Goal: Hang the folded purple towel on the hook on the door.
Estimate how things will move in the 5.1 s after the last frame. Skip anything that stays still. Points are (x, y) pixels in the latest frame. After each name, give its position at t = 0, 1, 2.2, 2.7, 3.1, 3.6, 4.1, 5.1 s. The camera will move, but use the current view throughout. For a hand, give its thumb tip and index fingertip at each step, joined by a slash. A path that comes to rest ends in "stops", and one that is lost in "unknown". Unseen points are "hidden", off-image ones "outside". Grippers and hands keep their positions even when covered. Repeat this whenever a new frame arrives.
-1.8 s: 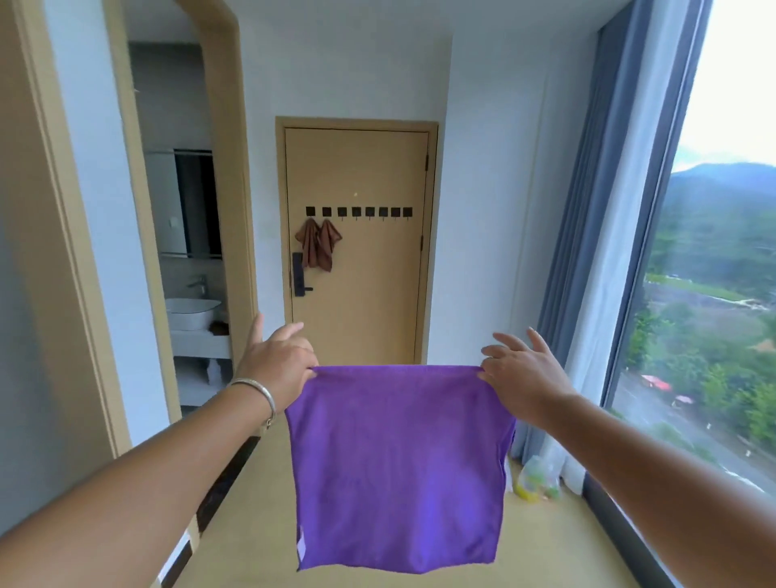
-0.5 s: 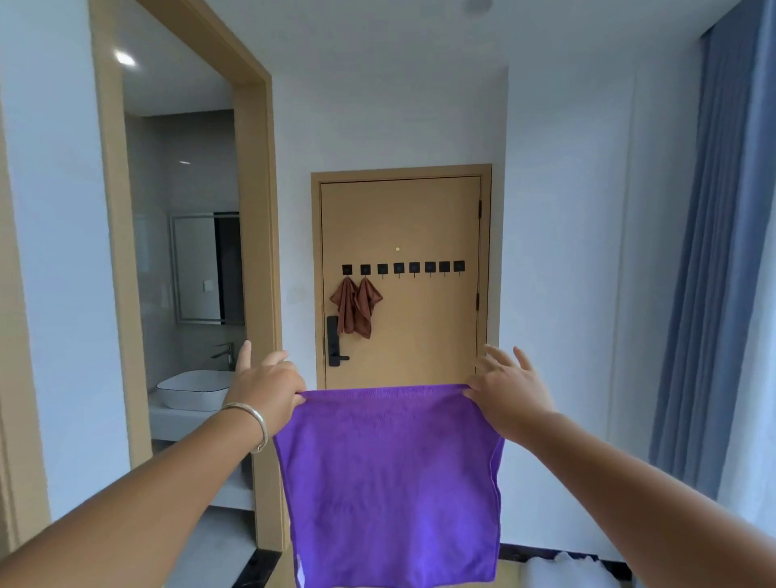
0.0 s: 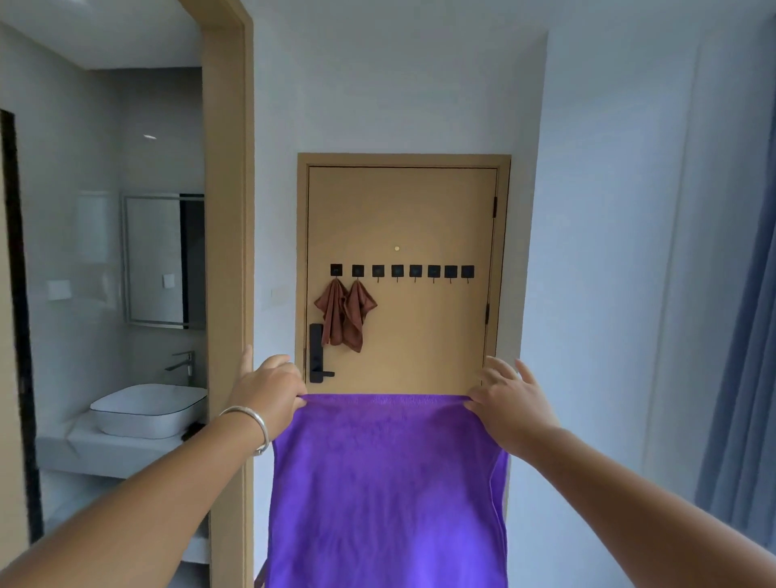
purple towel: (388, 495) (382, 357) (365, 322) (370, 315) (376, 303) (371, 300) (372, 307) (376, 306)
left hand: (303, 394)/(299, 401) (338, 316)/(335, 321) (340, 294)/(338, 299) (346, 286)/(345, 291) (346, 281)/(357, 280) (355, 274)/(368, 272) (362, 286)/(367, 288) (382, 281)/(385, 278)
right hand: (463, 397)/(460, 395) (419, 318)/(418, 319) (396, 296)/(398, 299) (397, 287)/(400, 292) (404, 280)/(399, 280) (395, 281)/(385, 278) (389, 288)/(385, 286) (401, 282)/(397, 281)

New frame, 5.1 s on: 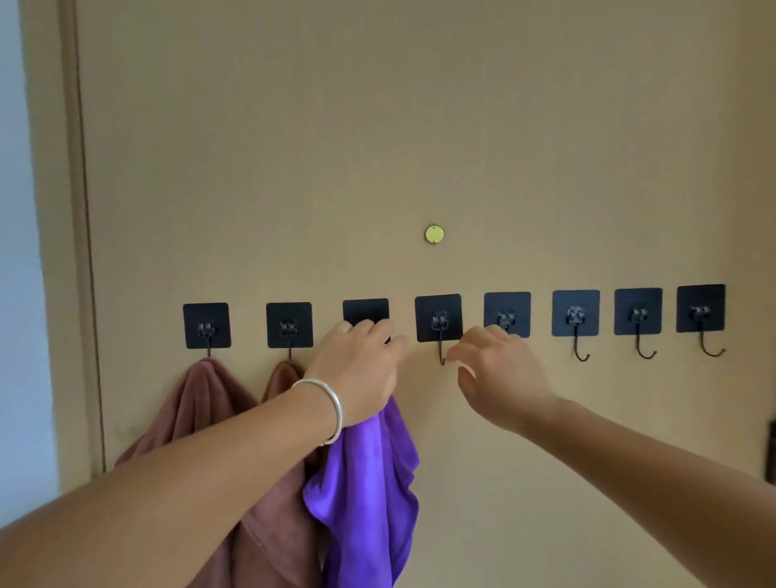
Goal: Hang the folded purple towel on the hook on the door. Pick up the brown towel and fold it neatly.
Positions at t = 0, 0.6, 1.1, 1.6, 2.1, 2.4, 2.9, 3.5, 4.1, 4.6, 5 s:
left hand: (387, 363)/(394, 348) (611, 367)/(612, 306) outside unknown
right hand: (461, 363)/(442, 354) (671, 384)/(667, 347) outside unknown

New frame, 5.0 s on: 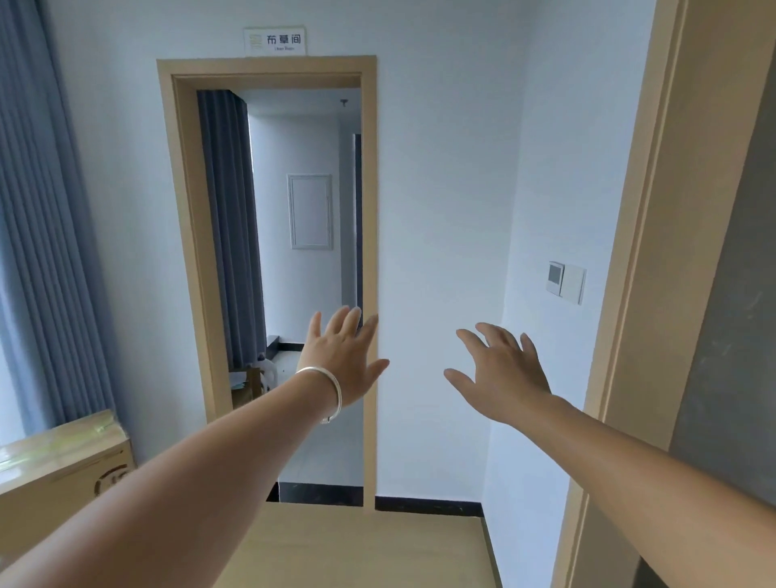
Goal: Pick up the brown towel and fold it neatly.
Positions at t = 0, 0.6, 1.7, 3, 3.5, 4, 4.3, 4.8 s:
left hand: (386, 352)/(374, 307) (364, 300)/(358, 274) (232, 306)/(215, 289) (11, 565)/outside outside outside outside outside
right hand: (447, 362)/(459, 325) (400, 309)/(411, 287) (258, 301)/(255, 286) (61, 514)/(32, 519) outside outside outside outside

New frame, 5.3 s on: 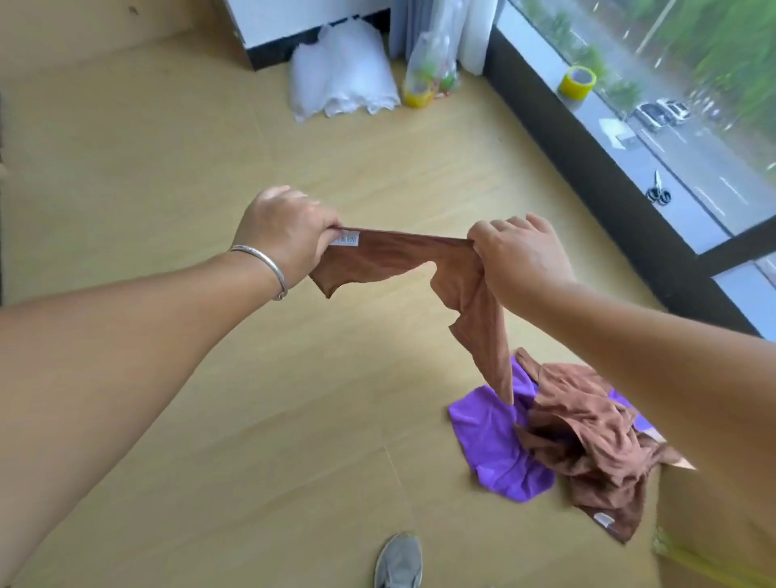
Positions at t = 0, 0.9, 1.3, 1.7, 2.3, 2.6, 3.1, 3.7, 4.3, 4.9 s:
brown towel: (449, 276) (342, 369) (342, 369) (342, 369) (339, 374) (323, 369) (281, 404) (285, 417) (207, 316) (318, 488)
left hand: (337, 221)/(337, 225) (349, 561)/(345, 540) (317, 514)/(315, 499) (332, 425)/(334, 403) (313, 425)/(313, 421) (251, 427)/(253, 426) outside (42, 428)/(63, 428) outside outside
right hand: (485, 244)/(476, 243) (405, 464)/(407, 445) (386, 503)/(390, 481) (378, 475)/(386, 455) (407, 437)/(403, 430) (404, 389)/(399, 381) (413, 346)/(401, 323) (379, 304)/(365, 306) (285, 190)/(284, 187) (474, 534)/(460, 530)

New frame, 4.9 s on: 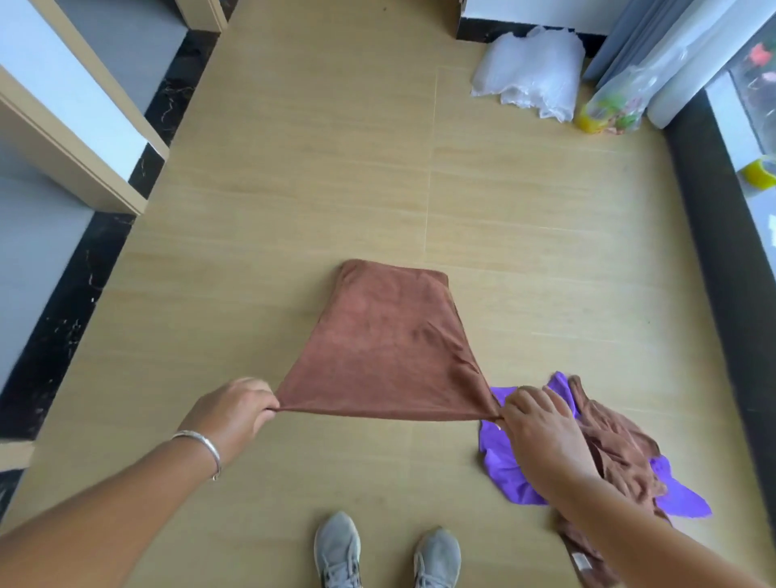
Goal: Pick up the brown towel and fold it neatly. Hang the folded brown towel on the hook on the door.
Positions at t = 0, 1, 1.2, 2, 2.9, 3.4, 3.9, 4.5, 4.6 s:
brown towel: (388, 349) (386, 401) (385, 395) (387, 342) (393, 354) (406, 337) outside hidden hidden
left hand: (275, 397)/(280, 396) (334, 341)/(336, 342) (336, 339)/(334, 329) (368, 373)/(371, 351) (327, 385)/(333, 375) (282, 301)/(293, 286) unknown
right hand: (519, 440)/(513, 427) (444, 337)/(449, 335) (442, 332)/(443, 323) (413, 366)/(412, 346) (451, 382)/(449, 372) (541, 318)/(524, 309) unknown

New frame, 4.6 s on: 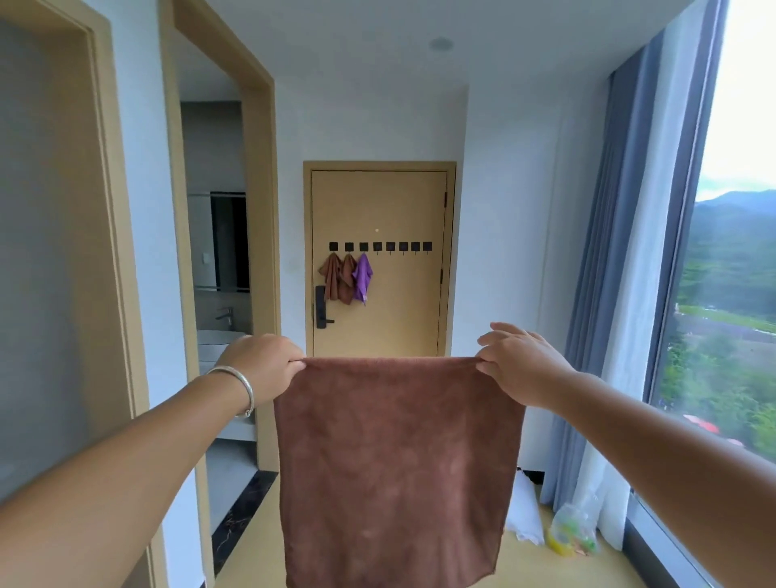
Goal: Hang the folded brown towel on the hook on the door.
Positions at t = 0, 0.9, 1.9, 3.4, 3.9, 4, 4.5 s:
brown towel: (395, 473) (367, 377) (356, 322) (365, 290) (365, 276) (365, 272) (372, 270)
left hand: (303, 353)/(296, 372) (307, 310)/(302, 323) (325, 283)/(318, 291) (345, 264)/(344, 270) (348, 256)/(351, 257) (346, 256)/(352, 255) (357, 250)/(368, 248)
right hand: (475, 357)/(471, 359) (420, 310)/(422, 317) (397, 286)/(399, 291) (390, 268)/(389, 271) (388, 259)/(387, 260) (388, 257)/(387, 258) (389, 254)/(382, 253)

